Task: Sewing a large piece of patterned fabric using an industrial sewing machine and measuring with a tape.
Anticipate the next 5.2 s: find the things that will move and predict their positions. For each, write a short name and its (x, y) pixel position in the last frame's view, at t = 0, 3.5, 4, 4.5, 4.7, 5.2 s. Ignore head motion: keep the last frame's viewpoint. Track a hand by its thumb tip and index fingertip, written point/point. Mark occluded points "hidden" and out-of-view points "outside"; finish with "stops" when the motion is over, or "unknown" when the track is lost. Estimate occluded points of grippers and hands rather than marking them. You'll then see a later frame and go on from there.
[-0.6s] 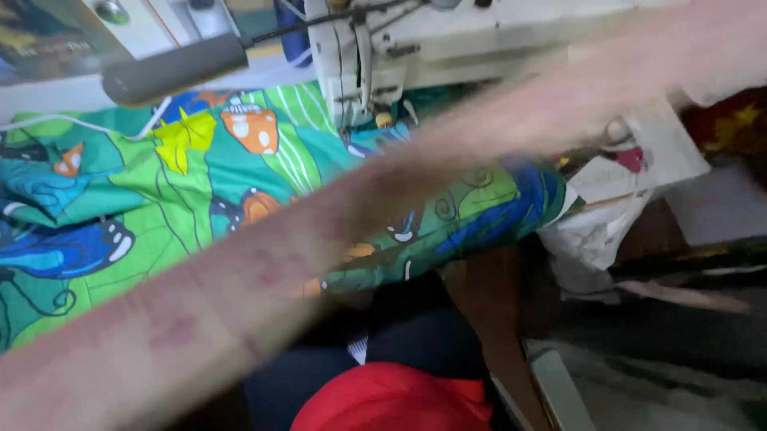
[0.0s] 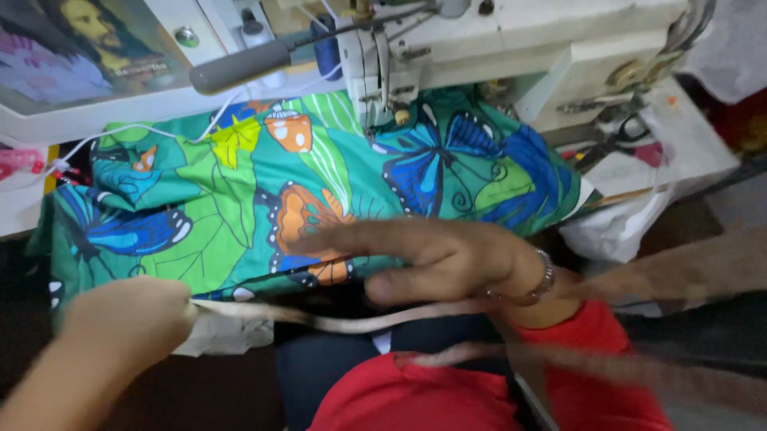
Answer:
green butterfly-print fabric: (318, 204) (310, 245) (321, 247) (336, 247) (343, 241) (347, 238)
left hand: (170, 317)/(172, 323) (151, 233)/(131, 199) (235, 218)/(211, 195) (298, 198)/(280, 174) (359, 172)/(345, 149) (378, 170)/(368, 147)
right hand: (374, 292)/(305, 251) (448, 271)/(439, 253) (419, 178)/(423, 144) (417, 160)/(421, 133) (409, 168)/(415, 137) (411, 168)/(417, 135)

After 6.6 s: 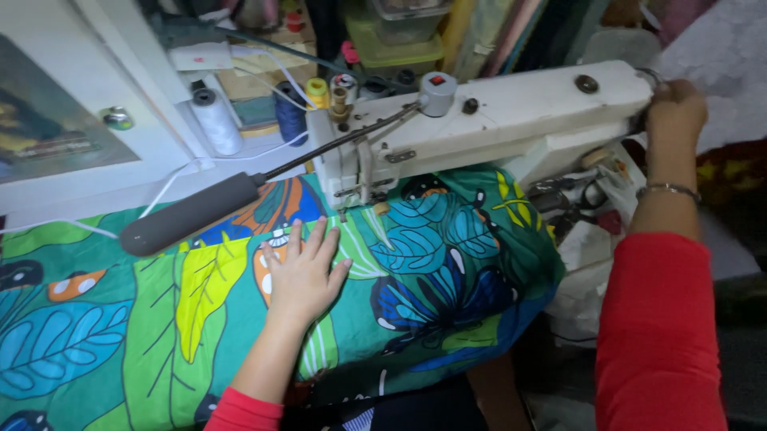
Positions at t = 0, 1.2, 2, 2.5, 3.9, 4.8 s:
sewing machine handwheel: (653, 96) (661, 102) (653, 97) (659, 112) stops
left hand: (350, 260)/(336, 229) (351, 255)/(340, 228) (354, 257)/(343, 226) (353, 258)/(343, 230) (356, 263)/(346, 235) (138, 326)/(100, 304)
right hand: (665, 88)/(659, 85) (570, 218)/(549, 219) (660, 107)/(661, 98) (514, 196)/(520, 180) (386, 215)/(382, 218) (417, 258)/(415, 223)

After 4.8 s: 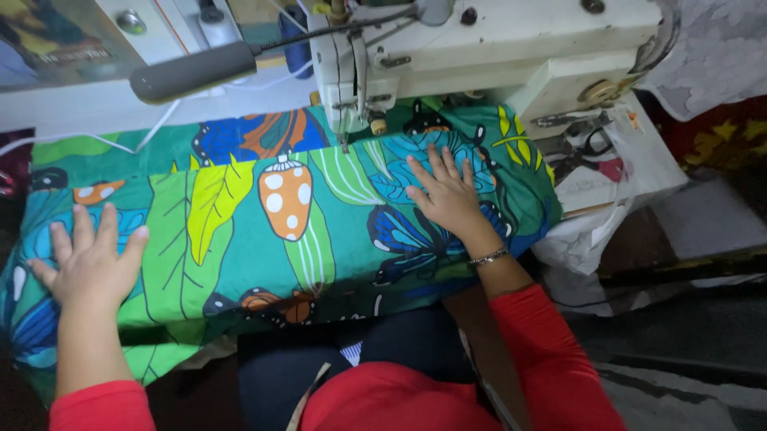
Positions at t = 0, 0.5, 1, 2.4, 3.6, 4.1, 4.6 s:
left hand: (143, 226)/(109, 207) (96, 211)/(45, 211) (67, 210)/(26, 212) (348, 314)/(340, 303) (269, 386)/(285, 383) (137, 251)/(94, 234) (298, 275)/(274, 238)
right hand: (409, 189)/(410, 157) (414, 191)/(419, 156) (400, 205)/(400, 169) (395, 316)/(378, 301) (436, 292)/(432, 283) (432, 204)/(437, 169) (341, 274)/(332, 233)

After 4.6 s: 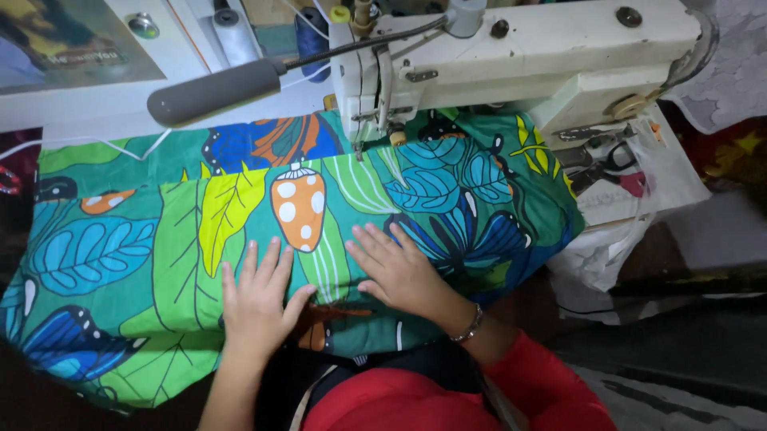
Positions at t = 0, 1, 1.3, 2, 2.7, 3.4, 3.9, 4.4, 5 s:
green butterfly-print fabric: (321, 269) (319, 261) (324, 282) (326, 288) (320, 264) (330, 281) (328, 272) (333, 270) (344, 271)
left hand: (313, 288)/(288, 250) (323, 319)/(317, 328) (325, 342)/(302, 330) (324, 354)/(302, 339) (233, 330)/(222, 331) (86, 302)/(48, 294) (148, 213)/(104, 199) (343, 208)/(320, 174) (391, 201)/(375, 168)
right hand: (356, 287)/(347, 246) (394, 312)/(390, 307) (430, 306)/(419, 314) (431, 314)/(424, 323) (421, 309)/(416, 300) (445, 259)/(450, 217) (423, 187)/(427, 150) (585, 163)/(586, 150) (560, 162)/(578, 127)

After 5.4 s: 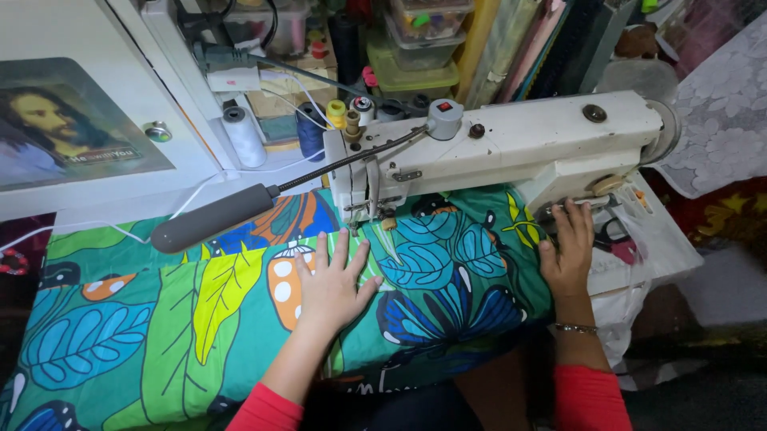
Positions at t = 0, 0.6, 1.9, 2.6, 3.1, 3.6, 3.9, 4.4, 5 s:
metal reverse-stitch lever: (578, 205) (570, 219) (570, 214) (585, 209) stops
left hand: (380, 276)/(366, 243) (378, 273)/(365, 240) (381, 279)/(367, 245) (326, 274)/(313, 245) (184, 284)/(153, 267) (156, 309)/(125, 286) (146, 315)/(114, 291) stops
right hand: (542, 241)/(555, 206) (550, 235)/(545, 218) (553, 230)/(549, 215) (481, 295)/(481, 270) (454, 263)/(465, 228) (444, 286)/(451, 249) (447, 284)/(454, 249) (446, 285)/(454, 248) (443, 270)/(452, 235)

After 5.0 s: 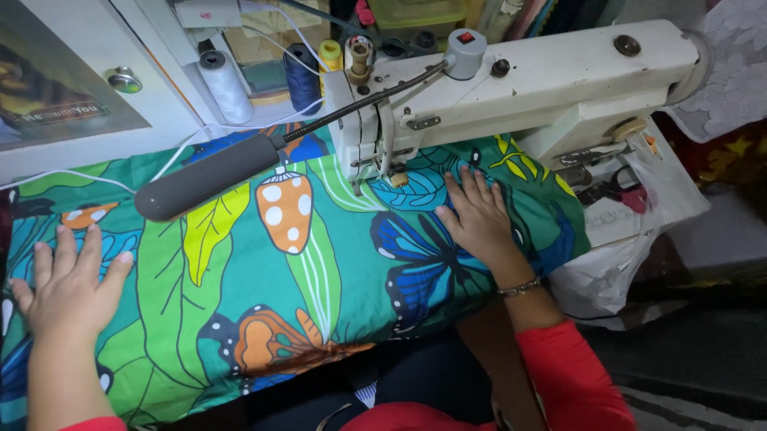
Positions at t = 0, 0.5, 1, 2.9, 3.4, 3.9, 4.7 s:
green butterfly-print fabric: (314, 278) (314, 276) (315, 283) (318, 298) (318, 304) (315, 299) (314, 286)
left hand: (127, 249)/(93, 228) (116, 248)/(69, 224) (111, 316)/(59, 303) unknown
right hand: (438, 210)/(448, 175) (439, 206)/(449, 172) (470, 257)/(478, 221) (421, 422)/(395, 393) (427, 404)/(406, 394) (503, 291)/(506, 252) (416, 353)/(386, 333)

